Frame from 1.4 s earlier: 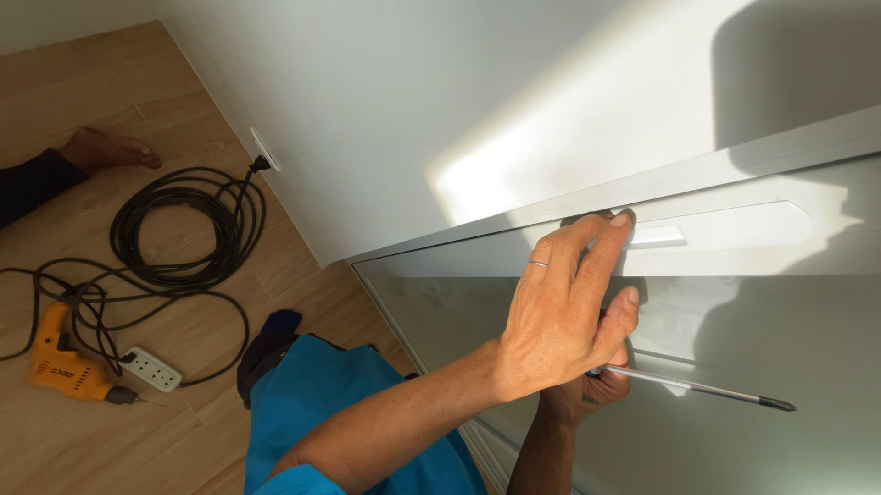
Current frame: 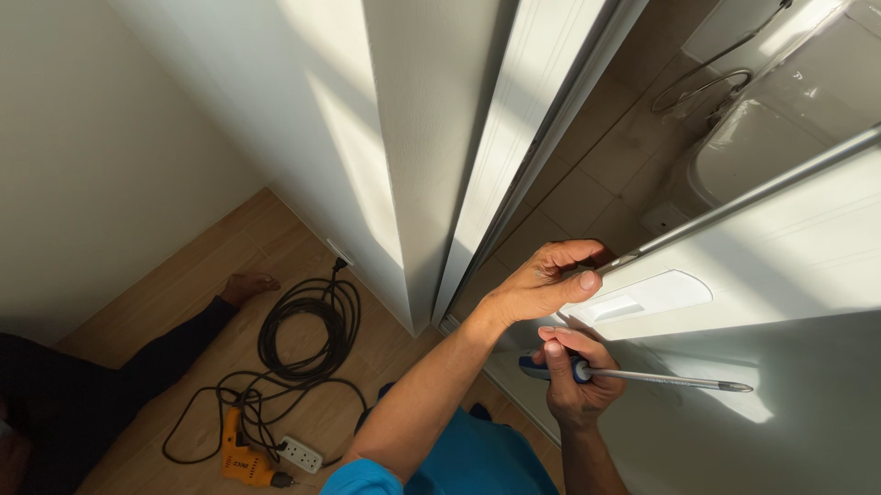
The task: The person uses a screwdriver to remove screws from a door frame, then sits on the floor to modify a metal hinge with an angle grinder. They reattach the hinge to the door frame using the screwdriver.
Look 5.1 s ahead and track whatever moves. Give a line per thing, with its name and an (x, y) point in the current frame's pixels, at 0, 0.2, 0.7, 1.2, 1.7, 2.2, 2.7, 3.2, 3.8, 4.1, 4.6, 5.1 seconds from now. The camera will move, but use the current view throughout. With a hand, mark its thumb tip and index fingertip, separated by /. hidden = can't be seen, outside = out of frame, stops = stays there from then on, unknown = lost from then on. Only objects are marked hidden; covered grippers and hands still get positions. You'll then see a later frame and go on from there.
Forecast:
blue-handled screwdriver: (630, 375) (610, 396) (574, 220) (575, 199) (570, 202) (546, 179) (569, 193) (548, 184) (712, 438) (706, 425) (731, 392) (698, 366)
white-framed frosted glass sliding door: (716, 337) (710, 345) (724, 340) (724, 340) (724, 340) (724, 340) (724, 340) (724, 340) (725, 354) (710, 363) (711, 338) (682, 321)
left hand: (596, 280)/(610, 278) (590, 286)/(597, 272) (501, 172)/(520, 140) (459, 180)/(480, 153) (489, 149)/(510, 129) (487, 127)/(512, 98) (506, 134)/(517, 108) (490, 128)/(514, 105) (520, 283)/(510, 255) (582, 323)/(580, 287) (593, 315)/(569, 266) (589, 304)/(567, 259)
right hand: (551, 342)/(556, 334) (536, 349)/(543, 342) (494, 195)/(517, 184) (489, 183)/(510, 179) (495, 183)/(506, 180) (489, 174)/(501, 173) (504, 189)/(505, 195) (492, 174)/(502, 194) (633, 384)/(654, 363) (648, 363)/(665, 345) (644, 330)/(655, 313) (620, 317)/(623, 299)

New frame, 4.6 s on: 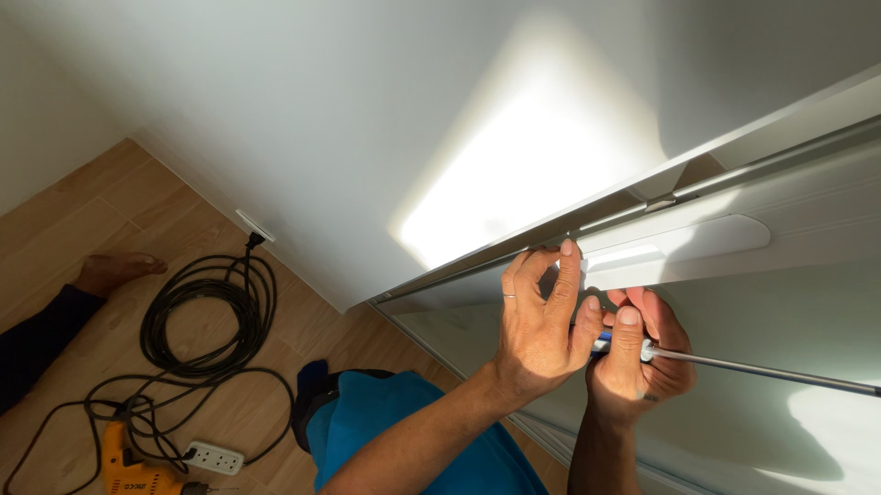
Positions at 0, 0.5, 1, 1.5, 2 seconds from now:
blue-handled screwdriver: (716, 363) (702, 345) (734, 335) (720, 327) (718, 322)
white-framed frosted glass sliding door: (702, 316) (683, 303) (707, 300) (697, 290) (696, 288)
left hand: (594, 298)/(575, 250) (594, 289)/(583, 245) (609, 296)/(605, 242) (606, 294)/(606, 236) (563, 320)/(556, 273)
right hand: (631, 308)/(644, 292) (618, 299)/(622, 282) (624, 296)/(631, 277) (631, 291)/(628, 274) (625, 314)/(630, 294)

